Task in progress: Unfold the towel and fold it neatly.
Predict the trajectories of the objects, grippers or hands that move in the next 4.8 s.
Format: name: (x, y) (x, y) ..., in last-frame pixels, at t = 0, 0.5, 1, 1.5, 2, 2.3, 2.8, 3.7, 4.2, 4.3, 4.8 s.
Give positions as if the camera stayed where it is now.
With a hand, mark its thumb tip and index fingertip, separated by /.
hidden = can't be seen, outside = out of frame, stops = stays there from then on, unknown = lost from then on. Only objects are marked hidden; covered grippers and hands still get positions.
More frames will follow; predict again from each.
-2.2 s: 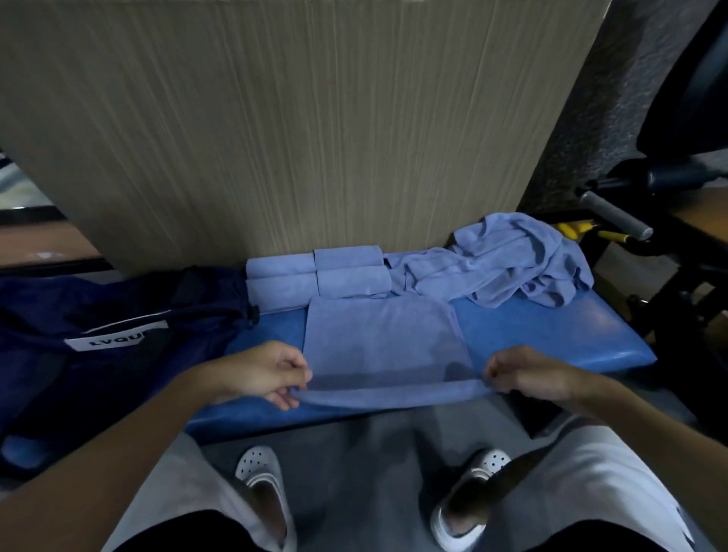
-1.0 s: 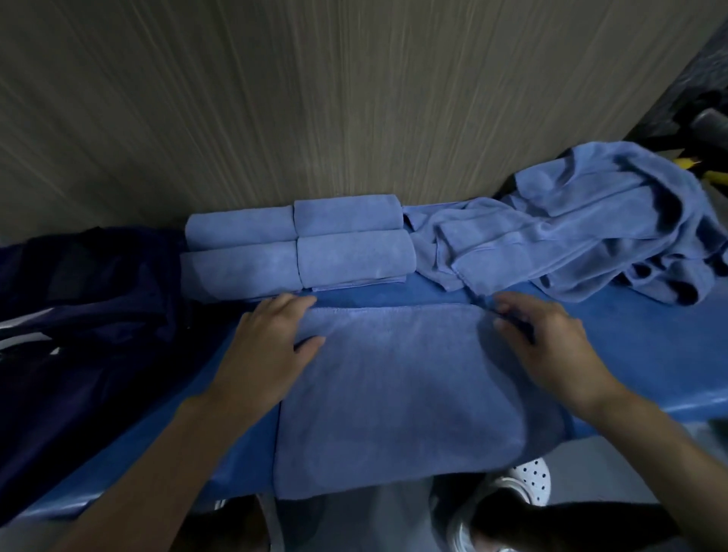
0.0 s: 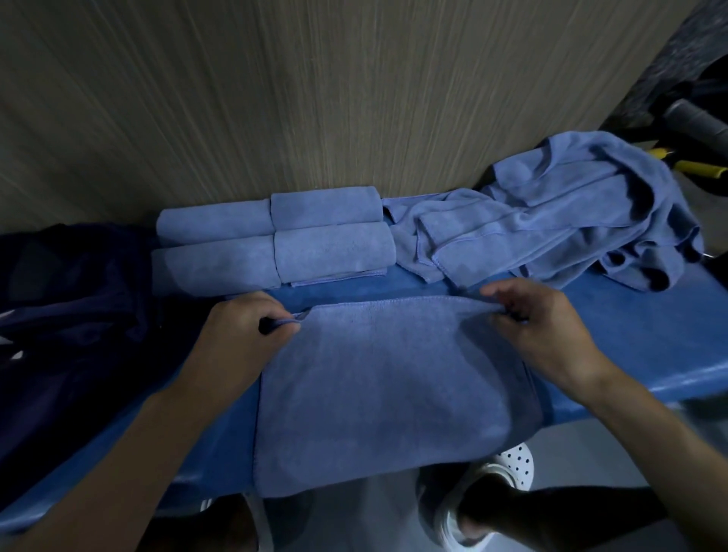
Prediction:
plain blue towel: (392, 390) (392, 397) (392, 400) (393, 397) outside hidden hidden hidden hidden hidden hidden
left hand: (291, 327)/(284, 332) (288, 325)/(290, 329) (289, 335)/(279, 338) (261, 329)/(258, 338) (118, 278)/(90, 282) unknown
right hand: (491, 316)/(477, 297) (492, 336)/(485, 335) (485, 334)/(495, 339) (517, 297)/(518, 313) outside unknown

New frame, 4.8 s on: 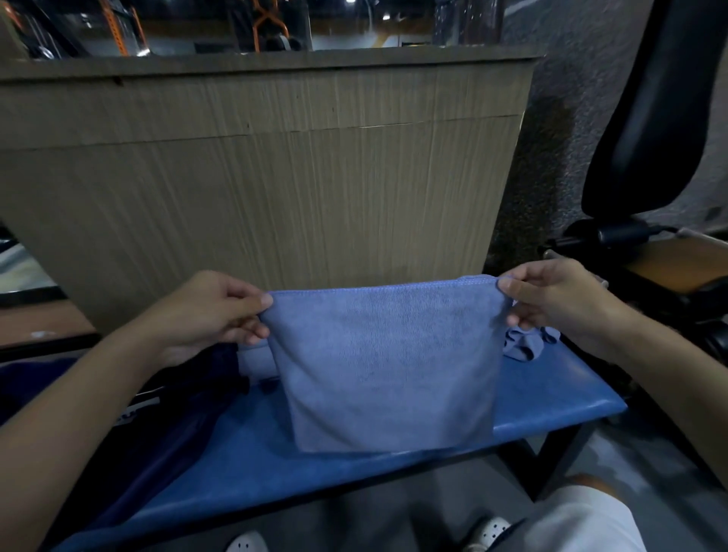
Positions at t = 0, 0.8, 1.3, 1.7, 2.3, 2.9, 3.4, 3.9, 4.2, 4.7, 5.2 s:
plain blue towel: (389, 364) (379, 398) (380, 437) (380, 421) (380, 415) (379, 417) (374, 416) (379, 415) (383, 416) (363, 422) (358, 438)
left hand: (270, 303)/(273, 311) (282, 417)/(286, 413) (286, 459)/(289, 463) (304, 390)/(305, 390) (306, 384)/(310, 382) (306, 385)/(309, 386) (361, 428)/(357, 395) (359, 418)/(352, 384) (361, 424)/(363, 393) (343, 437)/(338, 409) (349, 436)/(344, 427)
right hand: (499, 282)/(499, 292) (480, 398)/(481, 403) (483, 441)/(483, 454) (454, 383)/(451, 390) (447, 372)/(444, 374) (440, 372)/(442, 375) (385, 415)/(388, 399) (400, 404)/(405, 386) (405, 406)/(411, 392) (404, 422)/(411, 410) (386, 416)/(388, 400)

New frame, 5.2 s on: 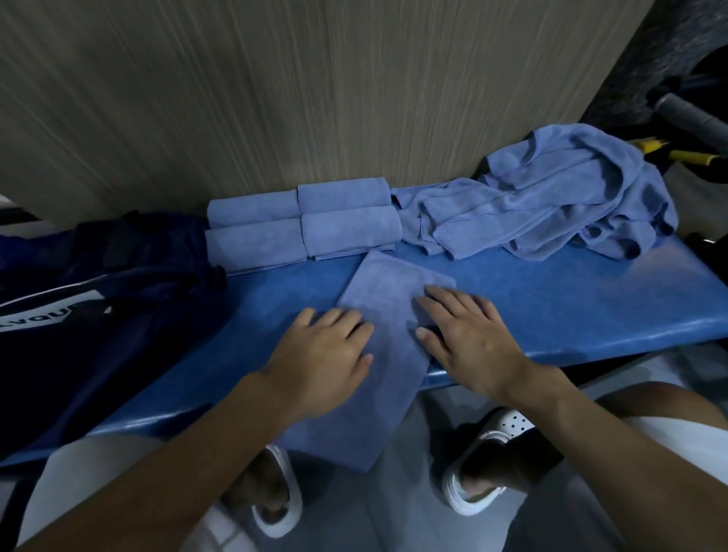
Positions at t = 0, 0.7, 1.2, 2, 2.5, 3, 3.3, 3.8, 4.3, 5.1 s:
plain blue towel: (378, 353) (371, 356) (370, 354) (373, 350) (374, 364) (372, 363) (374, 364) (376, 352) (379, 354) (381, 335)
left hand: (365, 354)/(358, 336) (333, 302)/(308, 295) (319, 290)/(309, 285) (322, 289)/(322, 266) (308, 319)/(327, 307) (330, 305)/(317, 323) (336, 314)/(326, 279) (333, 302)/(327, 265) (342, 306)/(330, 305) (343, 316)/(342, 275)
right hand: (418, 330)/(420, 305) (389, 299)/(410, 272) (388, 300)/(390, 280) (397, 280)/(396, 274) (416, 309)/(408, 307) (392, 297)/(410, 311) (393, 317)/(394, 274) (394, 303)/(406, 282) (393, 317)/(409, 299) (402, 310)/(401, 273)

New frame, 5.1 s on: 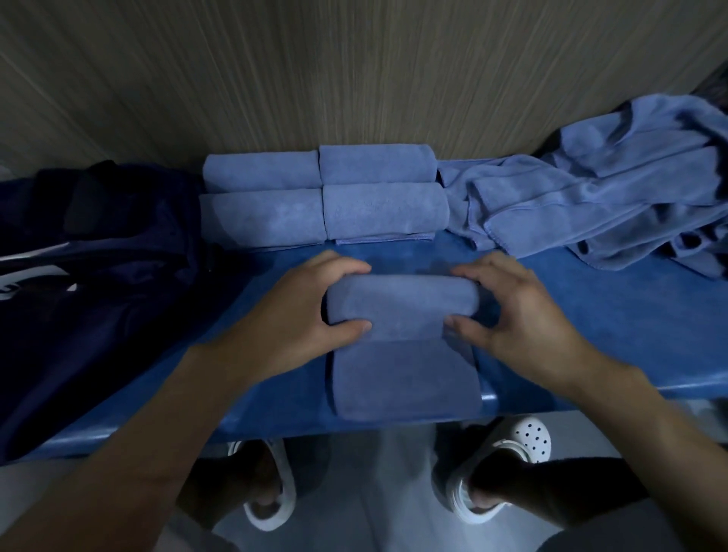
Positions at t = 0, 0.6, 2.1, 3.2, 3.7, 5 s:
plain blue towel: (405, 339) (409, 330) (279, 156) (242, 166) stops
blue Yoga Fitness towel: hidden hidden hidden hidden (646, 186) (610, 259)
left hand: (371, 324)/(372, 271) (378, 308)/(365, 315) (238, 148)/(225, 126) (403, 122)/(386, 103) (643, 156)/(628, 157) (565, 262)/(536, 287)
right hand: (445, 322)/(446, 274) (434, 362)/(463, 321) (294, 140)/(332, 127) (436, 167)/(436, 142) (715, 194)/(715, 173) (662, 260)/(660, 212)

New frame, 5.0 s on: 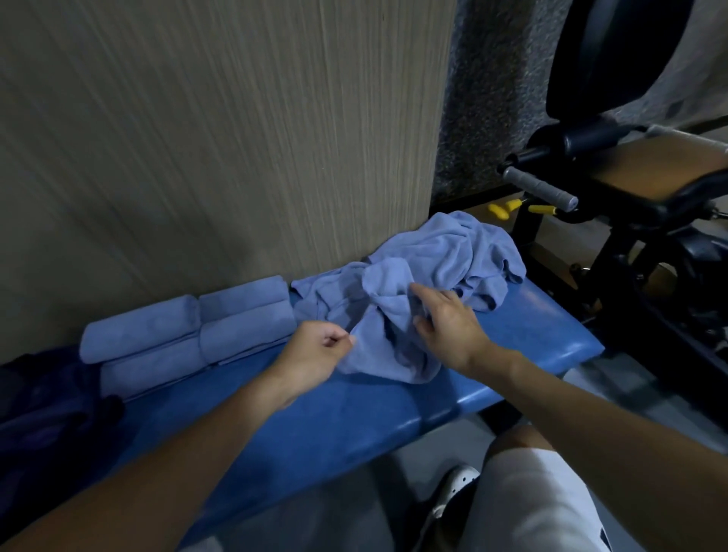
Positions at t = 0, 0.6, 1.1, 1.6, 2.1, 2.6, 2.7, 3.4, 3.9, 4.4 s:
blue Yoga Fitness towel: (387, 324) (368, 319) (317, 324) (325, 393) (320, 394) (312, 395) (310, 395) (259, 369) (211, 321) (216, 314)
left hand: (354, 336)/(345, 357) (269, 280)/(260, 306) (134, 247)/(131, 296) (213, 391)/(214, 418) (211, 430)/(207, 448) (188, 428)/(182, 448) (186, 427)/(182, 447) (16, 292)/(27, 313) outside outside
right hand: (420, 316)/(412, 286) (432, 263)/(447, 279) (421, 229)/(414, 247) (383, 363)/(389, 341) (400, 413)/(390, 384) (389, 450)/(395, 420) (395, 452)/(392, 425) (385, 262)/(376, 264) (348, 209)/(347, 191) (365, 187)/(360, 199)

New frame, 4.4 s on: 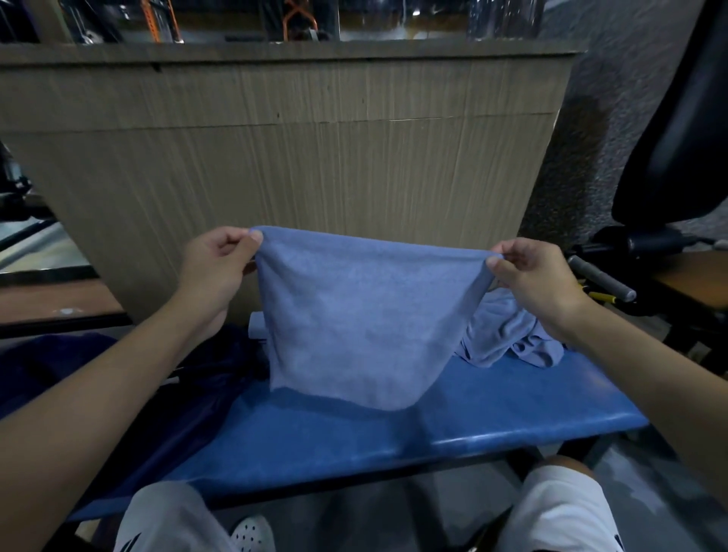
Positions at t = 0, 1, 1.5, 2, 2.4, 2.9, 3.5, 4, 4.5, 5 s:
blue Yoga Fitness towel: (366, 316) (383, 296) (383, 406) (383, 436) (383, 436) (387, 437) (386, 437) (386, 437) (393, 436) (392, 425)
left hand: (257, 233)/(261, 239) (276, 237)/(280, 243) (300, 426)/(300, 434) (316, 417)/(315, 426) (329, 403)/(334, 403) (323, 388)/(320, 373) (320, 388)/(314, 394) (318, 388)/(308, 397) (320, 397)/(314, 404) (314, 367)/(302, 387)
right hand: (488, 257)/(487, 263) (500, 243)/(502, 248) (481, 428)/(482, 435) (457, 420)/(455, 422) (446, 409)/(436, 401) (432, 383)/(440, 358) (440, 396)/(436, 389) (435, 378)/(439, 386) (444, 372)/(442, 374) (455, 361)/(454, 366)

